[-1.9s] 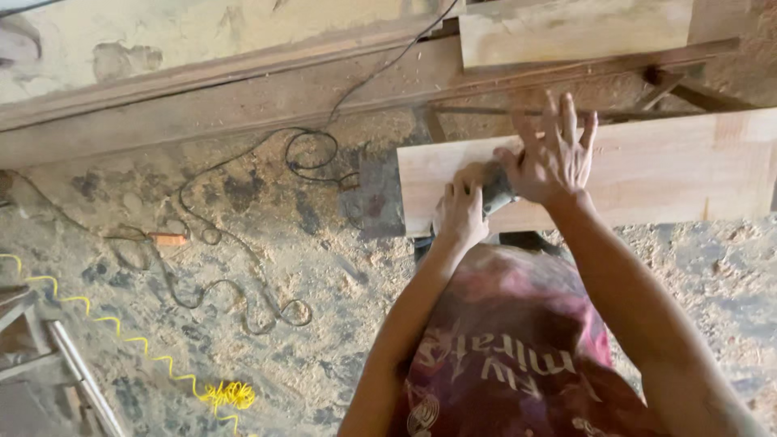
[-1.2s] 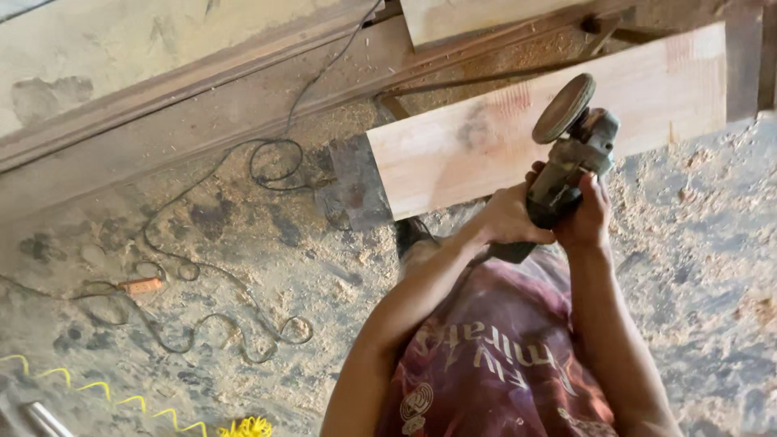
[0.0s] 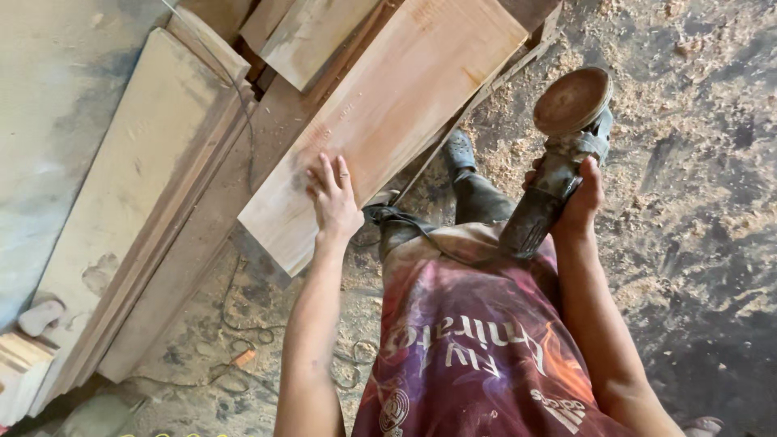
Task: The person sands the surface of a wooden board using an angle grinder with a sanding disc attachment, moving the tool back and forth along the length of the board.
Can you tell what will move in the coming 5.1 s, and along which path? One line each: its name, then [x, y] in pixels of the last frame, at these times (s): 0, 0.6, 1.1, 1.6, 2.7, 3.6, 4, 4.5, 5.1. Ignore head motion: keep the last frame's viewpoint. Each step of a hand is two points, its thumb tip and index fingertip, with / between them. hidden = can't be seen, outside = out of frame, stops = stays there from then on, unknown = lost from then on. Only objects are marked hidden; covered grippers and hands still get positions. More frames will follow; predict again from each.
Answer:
angle grinder with sanding disc: [563, 164] [557, 160] [540, 162] [552, 170] [563, 158] [448, 165] [455, 168] [471, 158] [483, 173]
pale pinkish wooden board with a knot: [388, 115] [407, 126] [356, 127] [364, 109] [403, 126] [397, 136] stops
left hand: [351, 205]/[338, 160] [339, 205]/[349, 169] [328, 165]/[313, 155] [322, 146]/[294, 136] [414, 195]/[388, 176] [479, 231]/[436, 185] [472, 235]/[433, 177] [481, 236]/[444, 178] [481, 252]/[457, 185]
right hand: [592, 158]/[552, 148] [594, 158]/[547, 146] [569, 166]/[528, 147] [588, 171]/[544, 147] [565, 187]/[565, 141] [469, 193]/[469, 194] [484, 204]/[489, 205] [500, 207]/[501, 200] [524, 189]/[539, 190]

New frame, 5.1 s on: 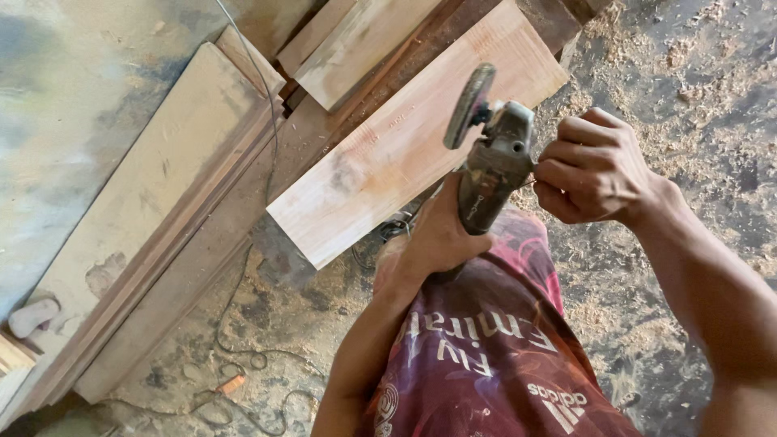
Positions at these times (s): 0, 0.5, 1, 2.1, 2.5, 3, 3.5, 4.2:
angle grinder with sanding disc: [495, 160] [488, 156] [492, 163] [503, 165] [502, 171] [463, 171] [470, 148] [469, 143]
left hand: [490, 237]/[470, 174] [494, 227]/[466, 163] [492, 241]/[477, 179] [495, 247]/[485, 176] [497, 254]/[489, 184] [479, 255]/[472, 190] [499, 216]/[445, 165] [490, 230]/[437, 157]
right hand: [533, 175]/[548, 177] [518, 178]/[535, 194] [537, 175]/[540, 170] [547, 158]/[548, 159] [548, 161]/[552, 163] [563, 172]/[568, 168] [487, 182]/[502, 105] [501, 166]/[500, 157]

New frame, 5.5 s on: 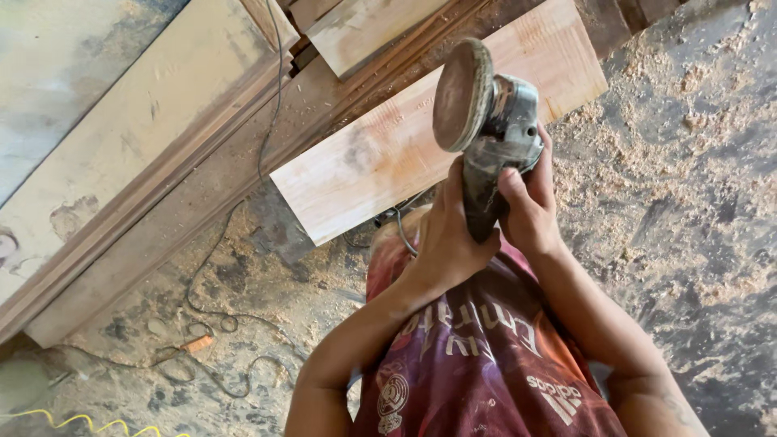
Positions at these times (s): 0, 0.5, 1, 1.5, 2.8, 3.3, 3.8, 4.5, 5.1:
angle grinder with sanding disc: [495, 140] [510, 123] [536, 121] [493, 153] [373, 222] outside [328, 338] [266, 398] [312, 354]
left hand: [494, 228]/[454, 155] [503, 221]/[466, 145] [514, 226]/[485, 146] [529, 260]/[503, 207] [420, 259]/[406, 223] [301, 435]/[283, 418] [351, 354]/[349, 327] [290, 401]/[290, 372] [329, 354]/[321, 343]
right hand: [509, 173]/[527, 118] [545, 134]/[522, 118] [567, 151]/[536, 126] [525, 142]/[487, 150] [379, 289]/[363, 251] [593, 211]/[618, 201] [417, 302]/[412, 282] [570, 237]/[569, 230] [452, 182]/[456, 177]

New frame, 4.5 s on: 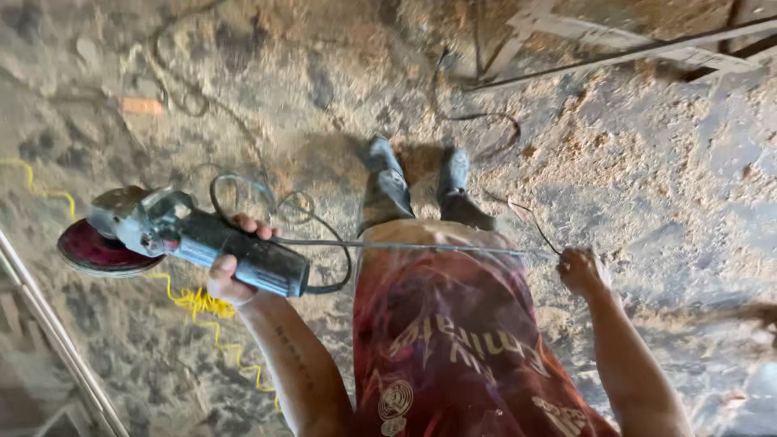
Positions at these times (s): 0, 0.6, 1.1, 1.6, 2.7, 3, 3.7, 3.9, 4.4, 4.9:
angle grinder with sanding disc: [182, 237] [244, 208] [120, 222] [115, 243] [162, 284] [170, 287] [216, 304] [222, 313] [235, 310] [188, 179]
left hand: [233, 263]/[240, 221] [284, 226]/[266, 202] [146, 230]/[159, 213] [138, 238]/[143, 233] [172, 295]/[174, 286] [178, 296]/[183, 288] [221, 322]/[229, 308] [226, 328]/[232, 314] [233, 331]/[253, 312] [211, 243]/[233, 202]
right hand: [551, 260]/[553, 255] [500, 148]/[503, 145] [456, 8]/[462, 10] outside [200, 112]/[198, 111] [227, 107]/[227, 106] [271, 136]/[274, 129] [302, 144]/[303, 138] [310, 137]/[314, 134] [304, 97]/[309, 80]

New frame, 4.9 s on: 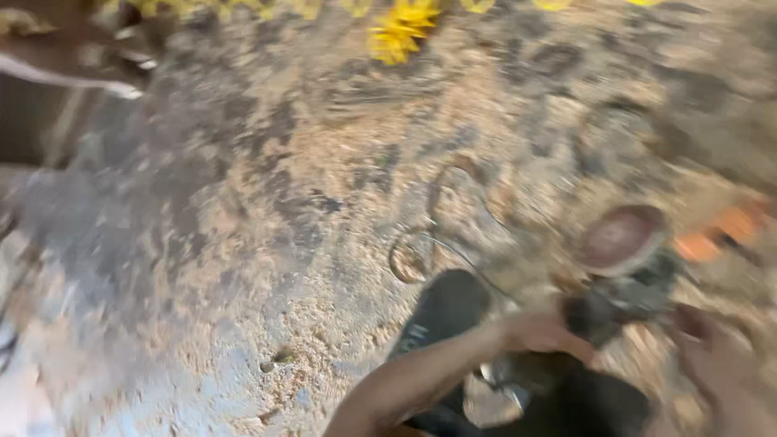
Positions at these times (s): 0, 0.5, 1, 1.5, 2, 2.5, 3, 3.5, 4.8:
angle grinder with sanding disc: [619, 291] [628, 396] outside outside outside outside outside outside outside
left hand: [589, 360]/[580, 308] outside/[609, 415] outside outside outside outside outside outside outside
right hand: [648, 312]/[650, 296] [642, 427]/[609, 388] outside outside outside outside outside outside outside

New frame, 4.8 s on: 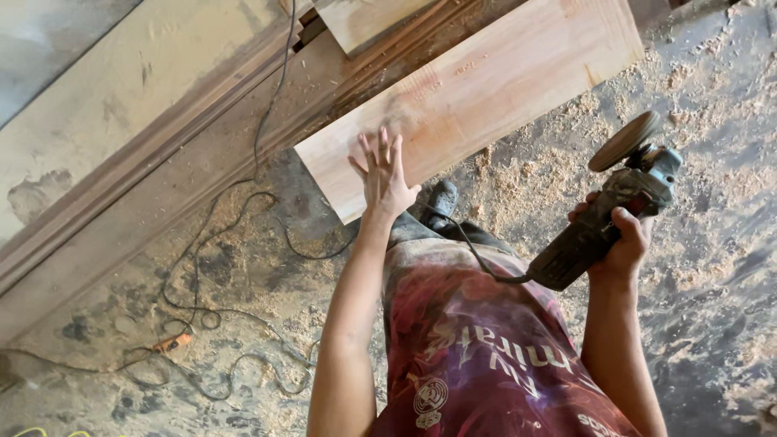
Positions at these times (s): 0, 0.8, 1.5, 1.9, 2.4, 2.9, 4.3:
angle grinder with sanding disc: [619, 204] [600, 192] [436, 122] [505, 98] [579, 66] [497, 78] [630, 17]
pale pinkish wooden board with a knot: [474, 100] [497, 84] [472, 103] stops
left hand: [419, 191]/[398, 133] [459, 175]/[443, 111] [498, 199]/[469, 162] [563, 179]/[545, 155] [611, 155]/[590, 135] [539, 161]/[519, 136] [643, 120]/[613, 98]
right hand: [616, 213]/[622, 184] [591, 201]/[616, 172] [439, 159]/[459, 93] [499, 125]/[531, 59] [567, 97]/[615, 34] [490, 107]/[528, 42] [611, 51]/outside

